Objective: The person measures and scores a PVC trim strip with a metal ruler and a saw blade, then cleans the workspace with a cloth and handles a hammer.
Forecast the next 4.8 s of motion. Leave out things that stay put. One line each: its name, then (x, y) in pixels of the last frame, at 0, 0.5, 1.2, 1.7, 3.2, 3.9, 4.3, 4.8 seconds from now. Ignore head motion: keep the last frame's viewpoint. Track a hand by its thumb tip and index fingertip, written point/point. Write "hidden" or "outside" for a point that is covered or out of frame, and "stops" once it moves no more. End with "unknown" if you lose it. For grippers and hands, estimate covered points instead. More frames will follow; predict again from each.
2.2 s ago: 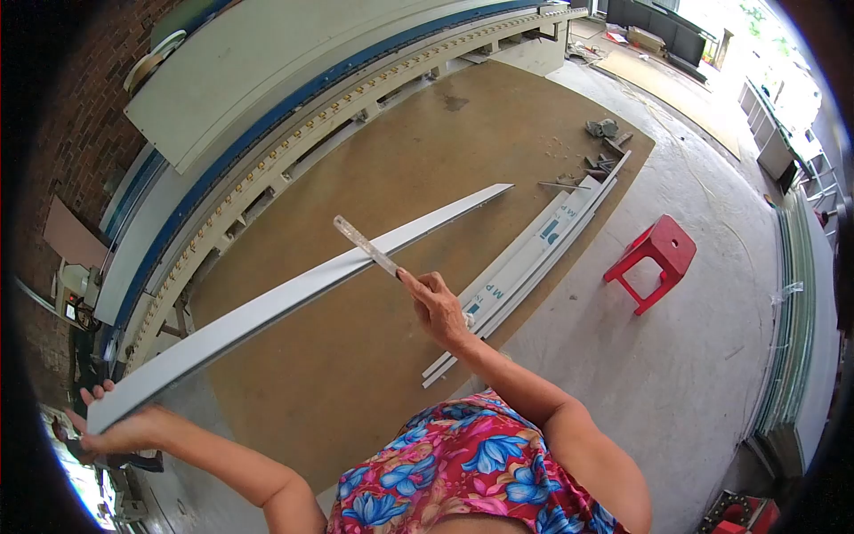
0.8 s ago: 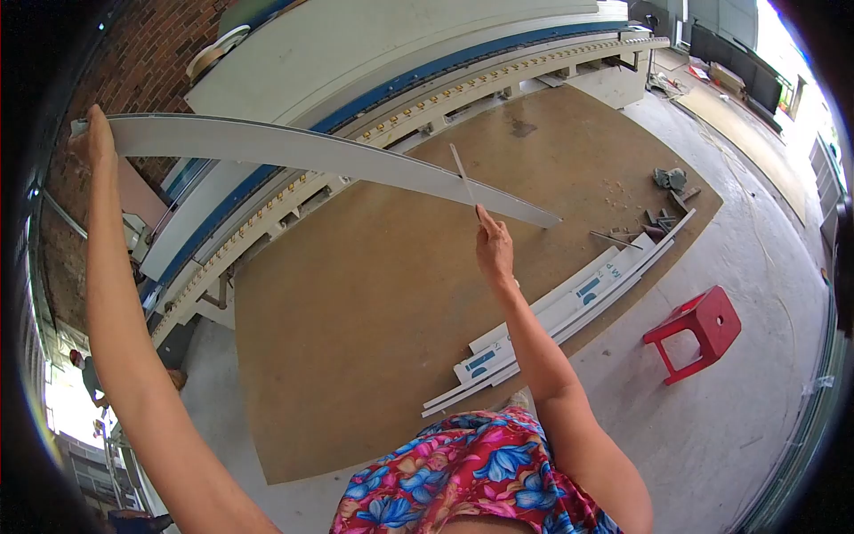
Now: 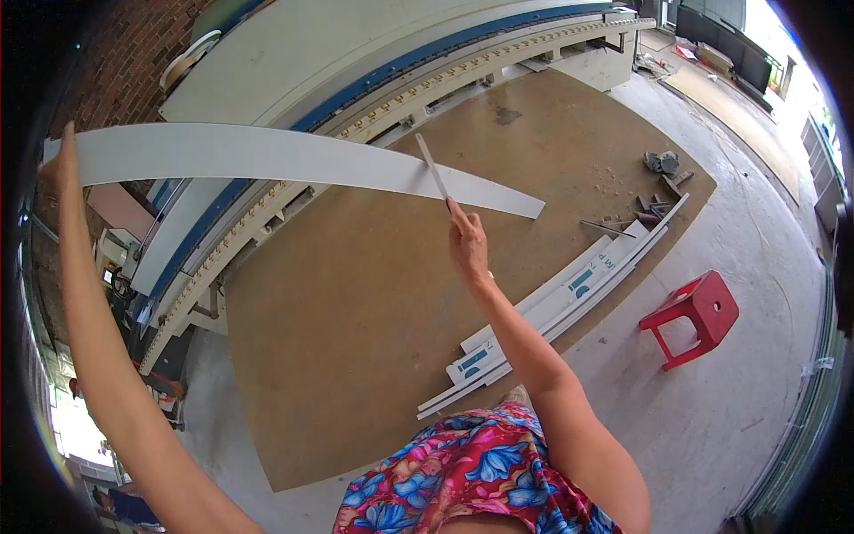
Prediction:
long white PVC trim strip: (320, 159) (325, 145) (328, 140) (340, 105) (464, 112) (384, 192) (399, 206) (442, 188)
metal blade with cloth-wrapped handle: (443, 190) (454, 174) (503, 191) (433, 127) (532, 174) (558, 175) (548, 208) (528, 242)
right hand: (456, 226)/(452, 200) (456, 208)/(459, 182) (497, 214)/(505, 195) (428, 157)/(450, 123) (544, 195)/(540, 178) (567, 191)/(563, 181) (559, 218)/(552, 212) (545, 254)/(536, 248)

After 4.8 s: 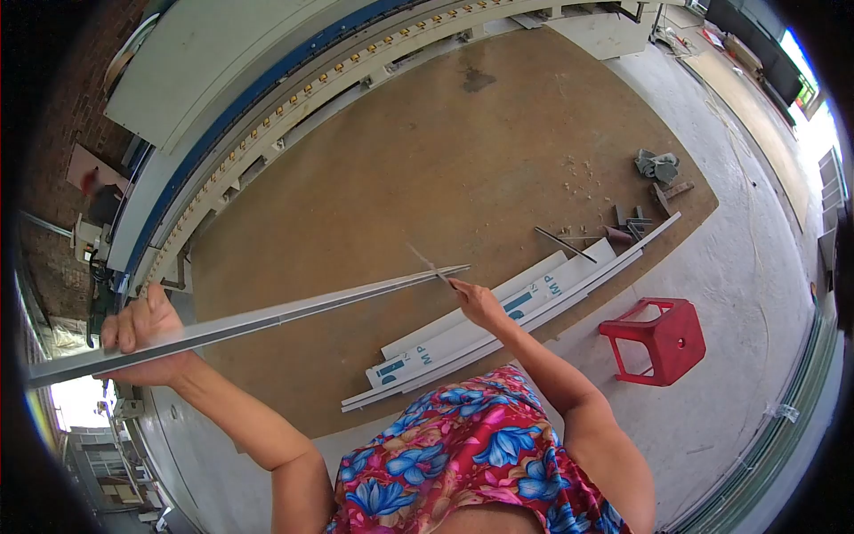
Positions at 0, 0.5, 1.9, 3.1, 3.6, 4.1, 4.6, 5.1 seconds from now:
long white PVC trim strip: (247, 322) (263, 334) (271, 372) (297, 409) (349, 358) (444, 319) (642, 338) (683, 421)
metal blade with cloth-wrapped handle: (442, 275) (401, 308) (434, 331) (518, 356) (569, 418) (602, 458) (623, 485) (542, 514)
left hand: (94, 363)/(105, 334) (117, 382)/(99, 334) (137, 409)/(142, 366) (129, 457)/(114, 427) (158, 383)/(163, 367) (251, 335)/(271, 338) (454, 289)/(458, 271) (725, 317)/(723, 291)
right hand: (459, 293)/(452, 281) (431, 327)/(418, 310) (445, 359)/(446, 337) (512, 380)/(519, 366) (533, 456)/(537, 449) (568, 474)/(570, 468) (615, 493)/(610, 490) (532, 517)/(526, 513)

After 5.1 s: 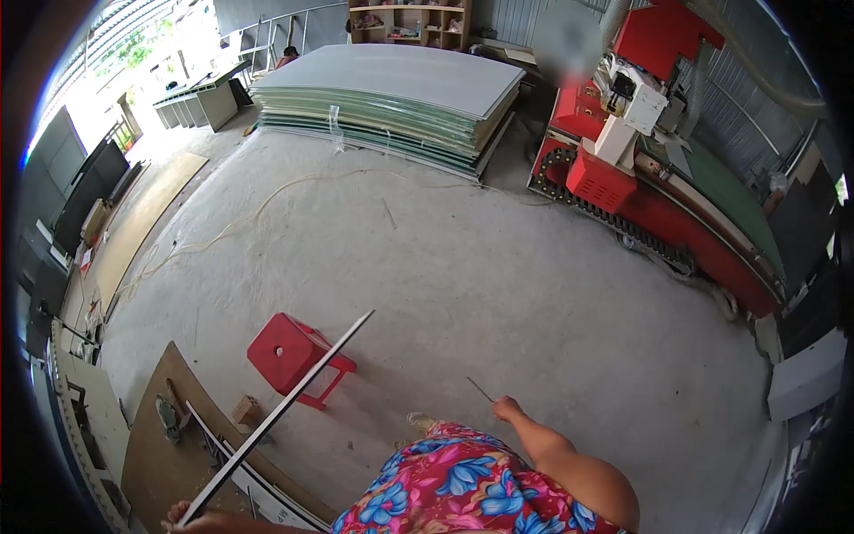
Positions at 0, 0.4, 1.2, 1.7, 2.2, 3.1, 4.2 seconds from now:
long white PVC trim strip: (267, 425) (237, 411) (213, 383) (225, 445) (246, 479) (249, 475) (278, 491)
metal blade with cloth-wrapped handle: (487, 395) (504, 387) hidden hidden hidden hidden hidden
left hand: (166, 520)/(162, 512) (154, 443)/(149, 437) (178, 386)/(170, 407) (183, 502)/(191, 513) outside (281, 527)/(304, 515) (306, 520)/(317, 506)
right hand: (494, 404)/(495, 411) (506, 396)/(507, 404) (496, 285)/(496, 290) (434, 299)/(437, 305) (398, 297)/(404, 299) (332, 302)/(338, 305) (276, 354)/(282, 354)

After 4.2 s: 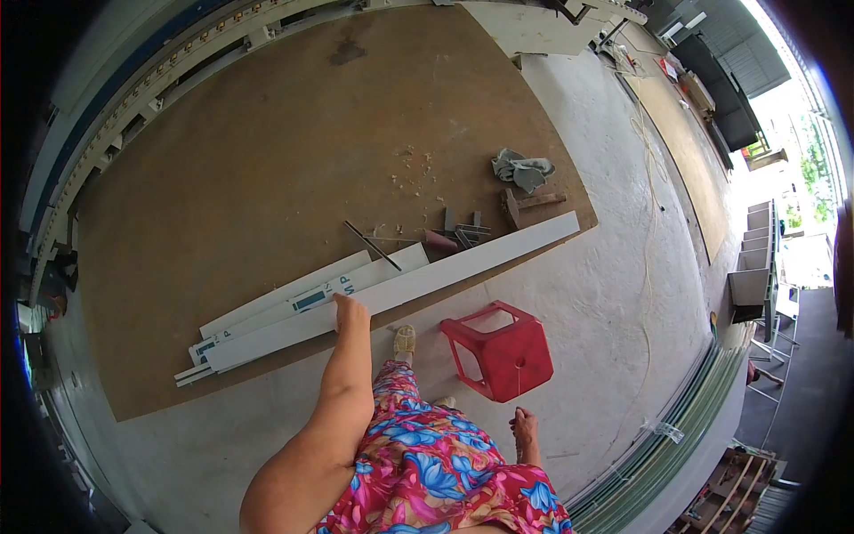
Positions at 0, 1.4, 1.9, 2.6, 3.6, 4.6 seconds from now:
long white PVC trim strip: (380, 296) (402, 293) (406, 295) (404, 293) (397, 294) (397, 294)
metal blade with cloth-wrapped handle: hidden hidden hidden hidden (458, 289) (462, 220)
left hand: (333, 296)/(346, 311) (340, 289)/(350, 320) (351, 288)/(357, 304) (358, 293)/(362, 303) (435, 334)/(435, 322) (442, 250)/(439, 232)
right hand: (518, 410)/(514, 408) (506, 394)/(502, 392) (506, 395)/(503, 393) (503, 398)/(500, 398) (450, 310)/(459, 295) (491, 399)/(494, 394)

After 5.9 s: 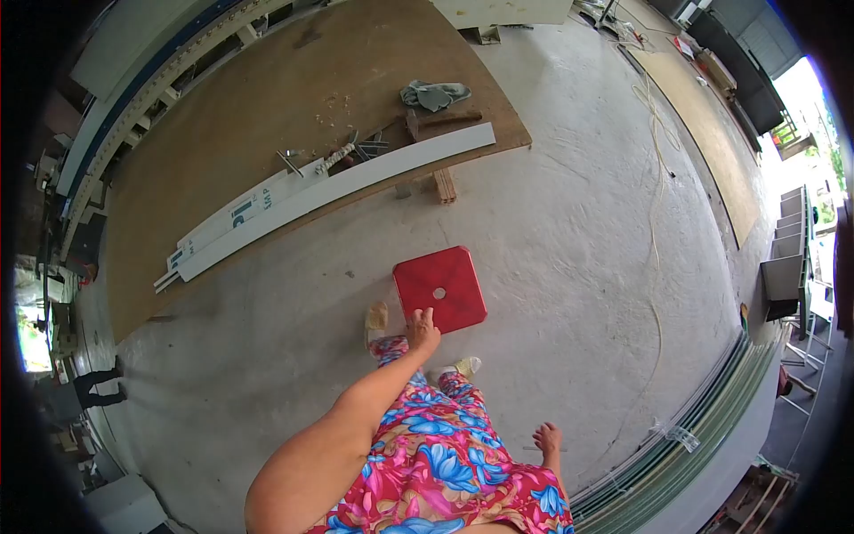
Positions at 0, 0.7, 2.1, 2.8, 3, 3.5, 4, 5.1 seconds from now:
left hand: (435, 328)/(429, 308) (411, 351)/(400, 340) (335, 373)/(325, 370) (331, 362)/(321, 357) (329, 364)/(319, 359) (336, 367)/(325, 364) (343, 323)/(334, 326) (328, 225)/(322, 230)
right hand: (541, 426)/(542, 421) (533, 401)/(533, 396) (463, 344)/(466, 337) (471, 346)/(474, 336) (472, 343)/(476, 335) (472, 331)/(476, 322) (481, 262)/(479, 258) (369, 137)/(363, 132)

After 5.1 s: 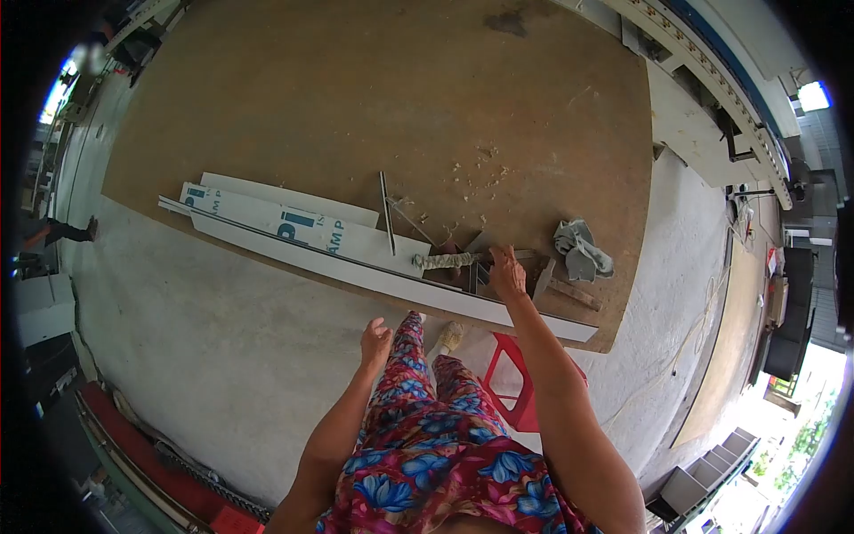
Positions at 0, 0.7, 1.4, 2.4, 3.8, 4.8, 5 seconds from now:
long white PVC trim strip: (387, 283) (387, 283) (387, 283) (322, 265) (292, 284) (298, 376) (303, 373)
metal blade with cloth-wrapped handle: (475, 258) (489, 204) stops
stack of white PVC panels with blue print: (294, 224) (294, 224) (294, 224) (276, 221) (272, 233) (276, 343) (283, 342)
left hand: (391, 328)/(380, 318) (392, 313)/(384, 306) (354, 279)/(351, 280) (307, 268)/(311, 269) (275, 266)/(301, 267) (277, 366)/(295, 355) (285, 364)/(302, 358)
right hand: (495, 266)/(493, 251) (502, 221)/(509, 210) (412, 266)/(416, 254) (336, 225)/(342, 200) (311, 259)/(340, 240) (302, 356)/(320, 342) (302, 350)/(318, 339)

